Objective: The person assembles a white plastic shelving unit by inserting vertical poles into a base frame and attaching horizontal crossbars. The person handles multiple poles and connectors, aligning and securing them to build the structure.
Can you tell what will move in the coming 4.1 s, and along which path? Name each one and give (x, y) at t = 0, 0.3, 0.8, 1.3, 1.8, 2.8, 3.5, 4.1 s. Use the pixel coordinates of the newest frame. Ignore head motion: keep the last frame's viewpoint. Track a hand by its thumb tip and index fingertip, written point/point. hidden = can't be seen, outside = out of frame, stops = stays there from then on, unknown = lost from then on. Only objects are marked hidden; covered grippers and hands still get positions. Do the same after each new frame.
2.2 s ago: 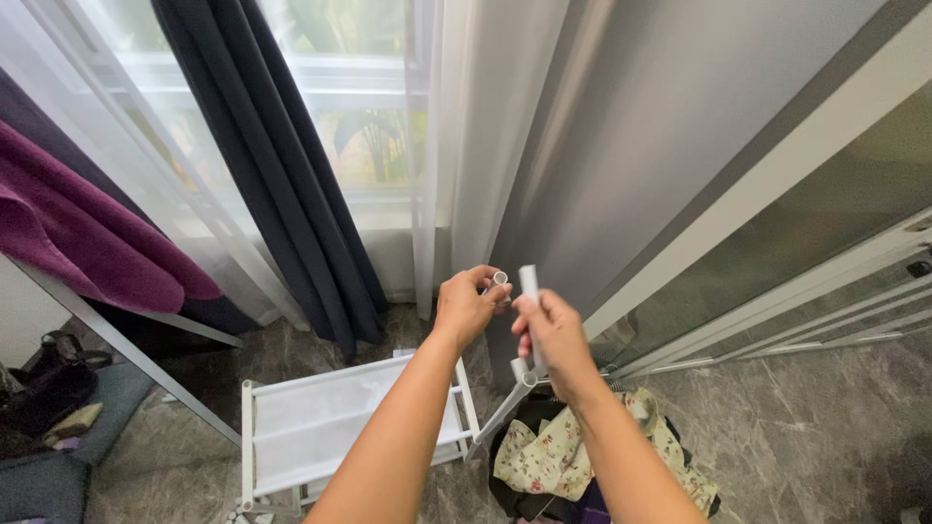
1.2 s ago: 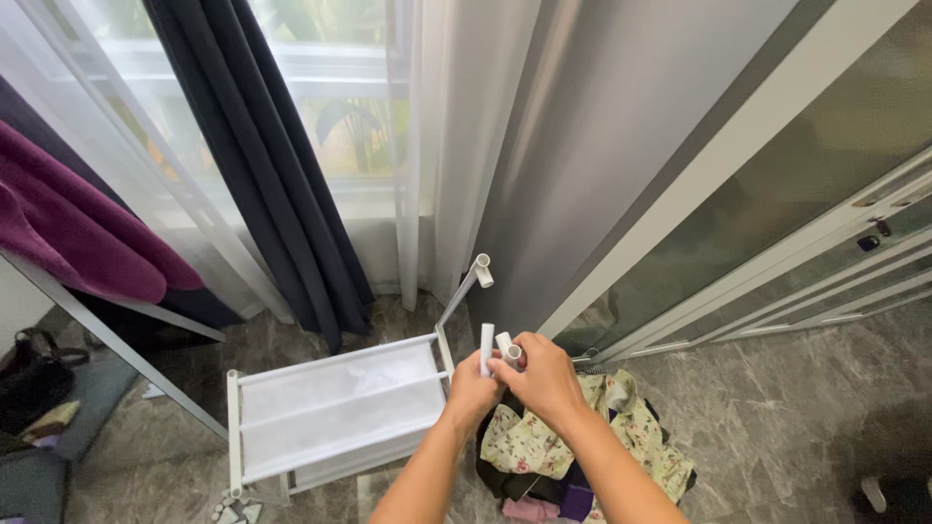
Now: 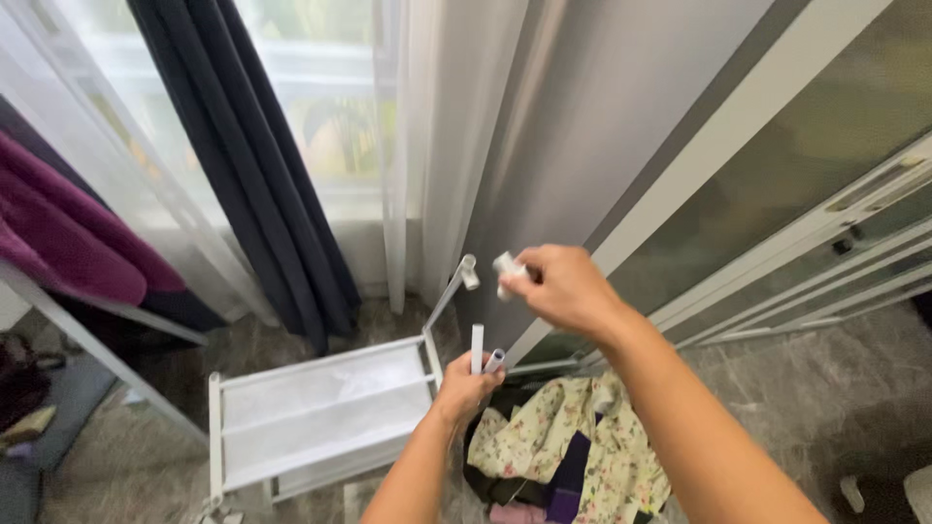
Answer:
short white tube: (478, 349) (446, 309) (467, 269) (468, 269) (467, 270) (463, 270) (468, 263) (358, 304)
white plastic connector: (508, 271) (528, 279) hidden hidden hidden hidden hidden hidden
white plastic connector: (467, 271) (467, 271) (482, 256) (478, 250) (480, 246) (475, 248) (480, 196) (389, 282)
long white pole: (443, 301) (443, 301) hidden hidden hidden hidden (475, 260) (438, 314)
left hand: (504, 375)/(501, 365) (473, 336)/(465, 318) (477, 284)/(470, 269) (475, 281)/(473, 272) (474, 281)/(472, 270) (472, 280)/(468, 272) (474, 280)/(468, 270) (356, 301)/(375, 292)
right hand: (511, 279)/(520, 287) (528, 276)/(525, 264) (470, 280)/(494, 276) (473, 276)/(492, 275) (478, 276)/(493, 272) (475, 276)/(485, 268) (478, 236)/(492, 230) (402, 293)/(412, 281)

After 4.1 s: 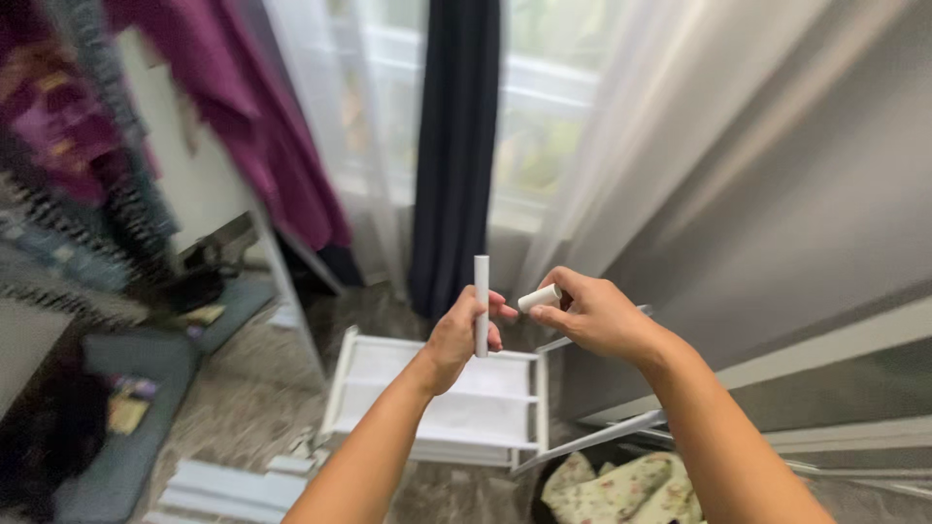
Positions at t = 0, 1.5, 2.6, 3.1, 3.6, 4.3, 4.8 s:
short white tube: (482, 306) (281, 446) (290, 445) stops
white plastic connector: (539, 298) (294, 436) (323, 440) (327, 438) (344, 437) hidden hidden
left hand: (483, 303)/(500, 300) (286, 445)/(286, 442) (294, 445)/(294, 441) stops
right hand: (532, 311)/(542, 302) (288, 445)/(293, 435) (325, 449)/(327, 436) (326, 446)/(330, 432) (346, 441)/(345, 430) (332, 443)/(327, 427) (334, 442)/(324, 435)

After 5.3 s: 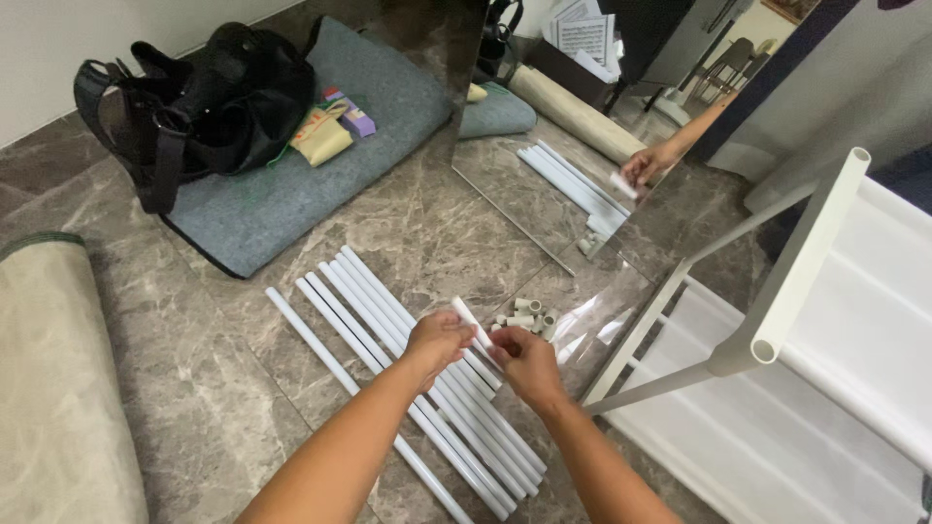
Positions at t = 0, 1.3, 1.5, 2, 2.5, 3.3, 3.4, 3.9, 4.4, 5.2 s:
short white tube: (475, 327) (456, 361) (456, 361) hidden hidden hidden hidden hidden hidden hidden
long white pole: (357, 393) (357, 393) (371, 413) (385, 404) (390, 376) stops
left hand: (469, 329)/(464, 322) (390, 346)/(379, 342) (382, 389)/(376, 388) (403, 398)/(402, 384) (422, 376)/(431, 358) outside outside outside outside outside
right hand: (490, 350)/(489, 339) (481, 390)/(469, 382) (458, 421)/(439, 406) (451, 428)/(432, 403) (460, 401)/(442, 372) outside outside outside outside unknown

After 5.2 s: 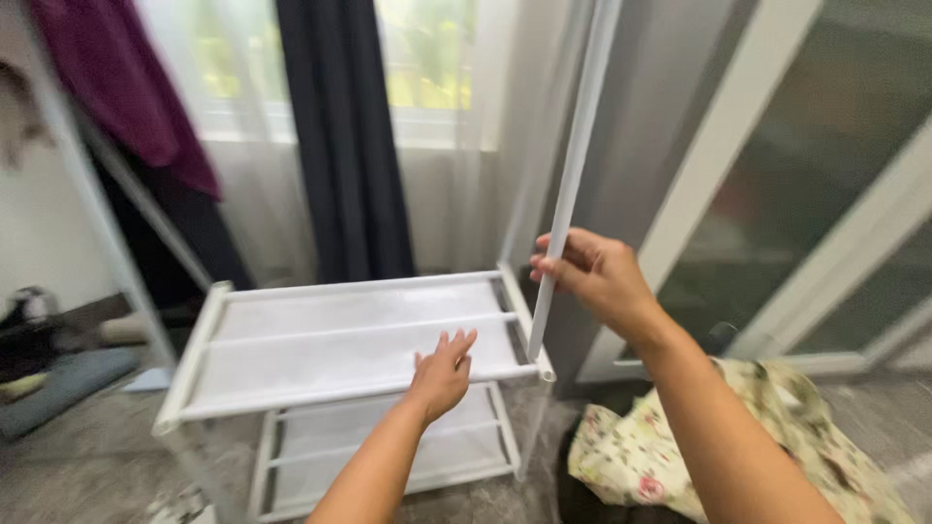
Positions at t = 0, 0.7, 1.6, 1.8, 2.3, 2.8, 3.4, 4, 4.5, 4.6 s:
long white pole: (574, 160) outside outside outside outside outside hidden hidden hidden hidden
long white pole: (536, 146) (536, 146) (536, 146) (536, 146) (536, 146) (536, 146) (536, 146) (536, 146) (446, 150) (444, 151)
left hand: (468, 359)/(479, 331) outside outside outside outside outside (135, 428)/(135, 391) (423, 332)/(420, 306) (412, 343)/(435, 313) (411, 346)/(435, 313)
right hand: (547, 264)/(541, 247) outside outside outside outside outside (148, 404)/(130, 391) (477, 255)/(496, 252) (471, 233)/(489, 235) (472, 232)/(489, 235)

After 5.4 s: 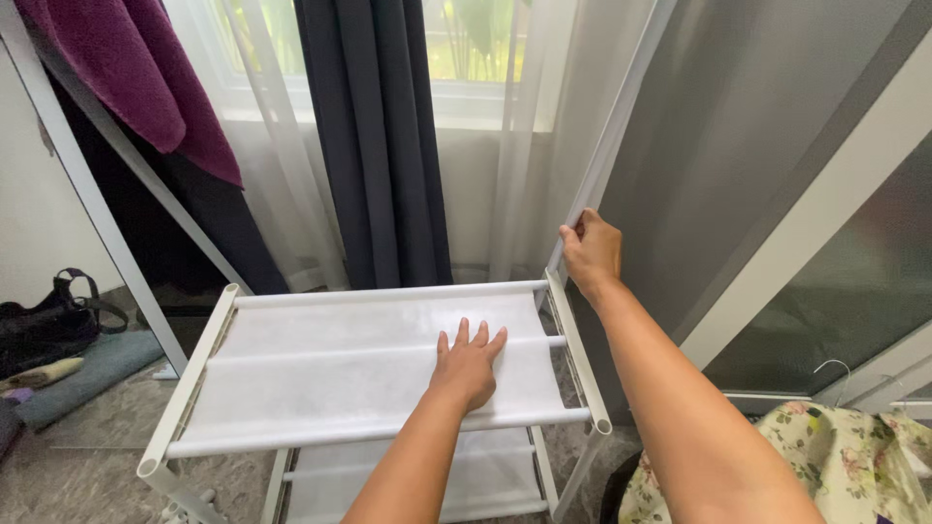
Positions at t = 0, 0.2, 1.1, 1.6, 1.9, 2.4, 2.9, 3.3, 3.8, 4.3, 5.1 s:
long white pole: (612, 131) (615, 125) (248, 167) outside outside outside outside outside outside hidden hidden
left hand: (470, 373)/(504, 330) (474, 371)/(504, 329) (346, 327)/(354, 307) outside outside outside outside outside outside outside (336, 512)/(339, 463)
right hand: (562, 225)/(570, 228) (562, 227)/(570, 229) (372, 312)/(398, 306) outside outside outside outside outside outside outside (434, 422)/(428, 405)

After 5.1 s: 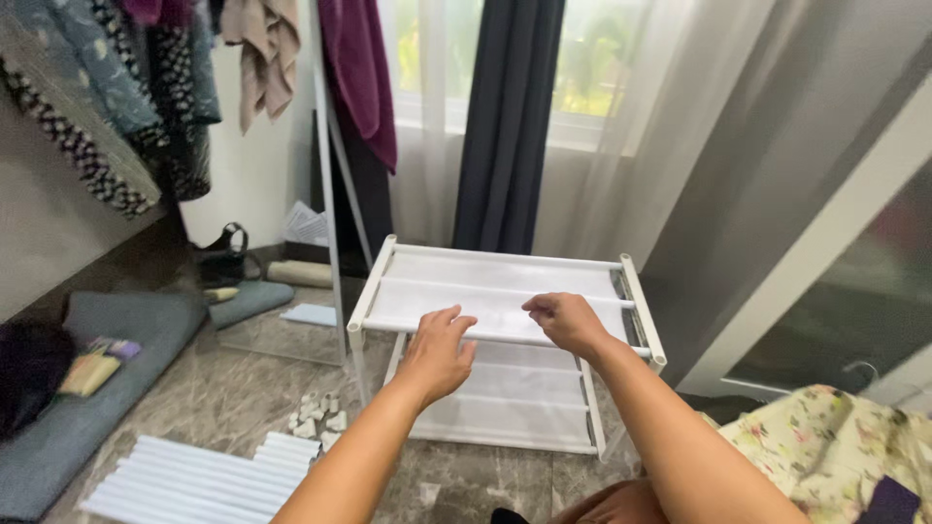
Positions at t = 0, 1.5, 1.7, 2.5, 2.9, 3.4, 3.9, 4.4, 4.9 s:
white two-tier shelf rack: (505, 300) (472, 267) (482, 256) (473, 239) (470, 238) (486, 242) (486, 241) (489, 237) (521, 237)
left hand: (471, 342)/(472, 317) (561, 305)/(582, 286) (570, 293)/(589, 263) (482, 253)/(484, 263) (424, 254)/(430, 274) (418, 240)/(425, 254) (424, 236)/(432, 250) (419, 236)/(430, 256) (504, 252)/(514, 256)
right hand: (531, 311)/(525, 304) (662, 304)/(645, 317) (669, 284)/(652, 296) (614, 235)/(609, 236) (608, 223)/(591, 245) (618, 237)/(597, 256) (621, 230)/(601, 249) (624, 234)/(609, 241) (543, 255)/(534, 268)

